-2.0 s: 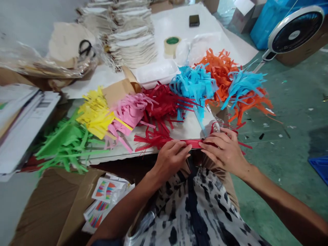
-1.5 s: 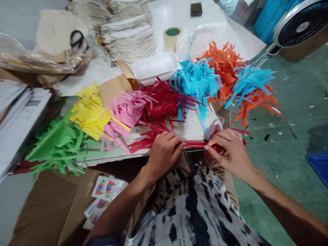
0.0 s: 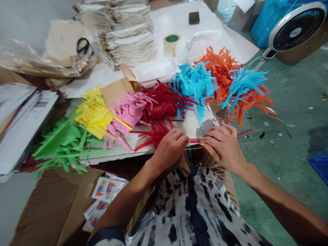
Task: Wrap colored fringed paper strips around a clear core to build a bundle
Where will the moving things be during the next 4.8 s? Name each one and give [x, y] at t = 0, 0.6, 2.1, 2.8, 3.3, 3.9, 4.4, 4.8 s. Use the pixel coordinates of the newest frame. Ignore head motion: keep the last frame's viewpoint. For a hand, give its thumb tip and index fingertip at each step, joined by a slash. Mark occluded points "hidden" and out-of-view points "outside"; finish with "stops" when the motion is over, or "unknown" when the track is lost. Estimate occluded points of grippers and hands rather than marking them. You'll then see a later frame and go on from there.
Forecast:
red fringed paper strip: [194, 141] [191, 140] [197, 175] [159, 151] [146, 144] [144, 139] [149, 156] [149, 160]
left hand: [189, 141]/[188, 144] [181, 138]/[179, 138] [214, 161]/[200, 138] [161, 129]/[160, 131] [139, 124]/[144, 126] [144, 132]/[150, 135] [159, 145]/[164, 146] [161, 151]/[165, 153]
right hand: [202, 143]/[201, 142] [203, 140]/[202, 139] [202, 140]/[201, 144] [158, 87]/[162, 97] [158, 76]/[162, 75] [138, 125]/[147, 128] [161, 135]/[166, 141] [161, 143]/[163, 147]

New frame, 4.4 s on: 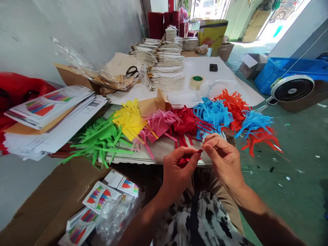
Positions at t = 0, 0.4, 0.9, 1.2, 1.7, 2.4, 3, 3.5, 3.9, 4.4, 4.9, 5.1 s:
red fringed paper strip: [187, 161] [186, 163] [191, 165] [194, 167] [202, 166] [224, 165] [251, 110] [245, 111] stops
left hand: [201, 153]/[200, 155] [202, 157]/[200, 160] [207, 161]/[206, 163] [210, 163]/[208, 163] [220, 165]/[217, 163] [233, 166]/[226, 175] [187, 133]/[187, 127] [213, 167]/[209, 170] [183, 139]/[183, 144] [175, 124]/[175, 122] [176, 125]/[178, 123] [169, 123]/[173, 114]
right hand: [203, 146]/[203, 152] [202, 152]/[203, 155] [208, 156]/[206, 160] [214, 154]/[212, 158] [219, 160]/[219, 161] [250, 145]/[247, 148] [243, 123]/[240, 118] [190, 130]/[187, 130] [186, 126]/[186, 129] [185, 123]/[186, 124] [182, 125]/[179, 123] [181, 126]/[177, 125]

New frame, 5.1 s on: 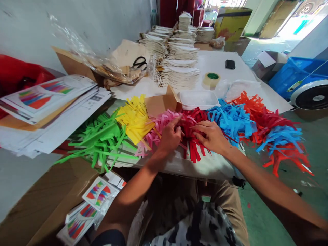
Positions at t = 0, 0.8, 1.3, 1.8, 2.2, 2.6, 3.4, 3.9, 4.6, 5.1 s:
red fringed paper strip: hidden hidden hidden hidden hidden [197, 133] [198, 131] [201, 127] [304, 116] outside
left hand: [180, 128]/[187, 117] [174, 129]/[181, 119] [179, 133]/[182, 131] [180, 132]/[182, 131] [181, 129]/[184, 127] [193, 126]/[195, 123] [194, 123]/[192, 125] [195, 128]/[195, 121] [270, 128]/[264, 81] outside
right hand: [194, 133]/[189, 130] [190, 135]/[188, 132] [191, 135]/[190, 136] [195, 132]/[192, 132] [195, 129]/[192, 131] [199, 125]/[202, 127] [201, 125]/[201, 126] [208, 109]/[210, 108] outside unknown

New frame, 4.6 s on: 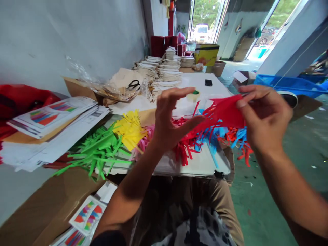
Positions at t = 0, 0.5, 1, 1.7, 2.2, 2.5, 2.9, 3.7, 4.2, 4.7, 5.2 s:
red fringed paper strip: [223, 113] [276, 183] [244, 184] [253, 188] [249, 184] [248, 181] [254, 188] [232, 188] [231, 176] [214, 163] [213, 162]
left hand: [202, 119]/[194, 97] [264, 174]/[259, 172] [264, 184]/[245, 176] [261, 185]/[251, 174] [257, 180]/[250, 169] [252, 175]/[249, 170] [250, 184]/[251, 184] [247, 177]/[242, 176] [240, 177]/[233, 167] [194, 156]/[186, 152] [217, 179]/[222, 164]
right hand: [240, 99]/[242, 100] [292, 174]/[275, 151] [262, 185]/[258, 184] [260, 175]/[261, 177] [261, 173]/[264, 177] [261, 175]/[264, 178] [259, 194]/[255, 172] [248, 186]/[239, 166] [250, 171]/[252, 178] [224, 154]/[227, 157] [225, 160]/[222, 158]

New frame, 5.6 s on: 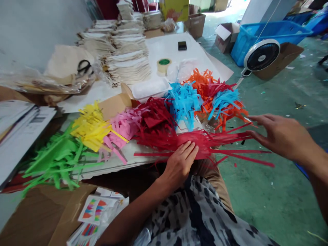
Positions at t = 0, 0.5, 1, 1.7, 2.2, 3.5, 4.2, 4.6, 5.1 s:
left hand: [193, 160]/[198, 147] [184, 156]/[190, 151] [179, 143]/[176, 147] [186, 142]/[192, 137] [180, 151]/[191, 147] [185, 158]/[188, 151] [179, 152]/[178, 154] [177, 148]/[174, 151] [178, 147]/[177, 144]
right hand: [240, 135]/[239, 125] [204, 153]/[197, 150] [198, 139]/[203, 142] [211, 133]/[213, 130] [207, 154]/[200, 147] [201, 157]/[194, 147] [202, 150]/[201, 150] [203, 145]/[205, 148] [202, 147]/[200, 138]

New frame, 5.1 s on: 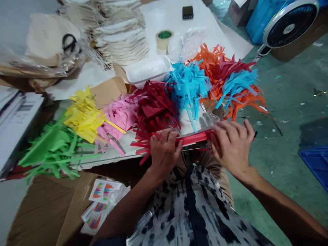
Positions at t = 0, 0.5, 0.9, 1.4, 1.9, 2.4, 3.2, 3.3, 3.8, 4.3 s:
red fringed paper strip: [195, 138] [186, 140] [200, 136] [195, 135] [193, 145] [191, 144] [189, 145] [187, 145] [195, 144] [194, 143]
left hand: [180, 140]/[178, 136] [153, 143]/[158, 142] [202, 157]/[200, 139] [195, 156]/[197, 141] [185, 154]/[188, 146] [180, 147]/[178, 149] [170, 147]/[179, 146] [162, 147]/[171, 146] [190, 146]/[191, 148] [190, 145]/[189, 147]
right hand: [208, 140]/[206, 129] [207, 147]/[202, 138] [211, 144]/[208, 134] [202, 153]/[196, 141] [203, 150]/[199, 144] [205, 143]/[207, 142] [208, 147]/[199, 144] [209, 149]/[200, 144] [203, 145]/[202, 143] [201, 143]/[201, 142]

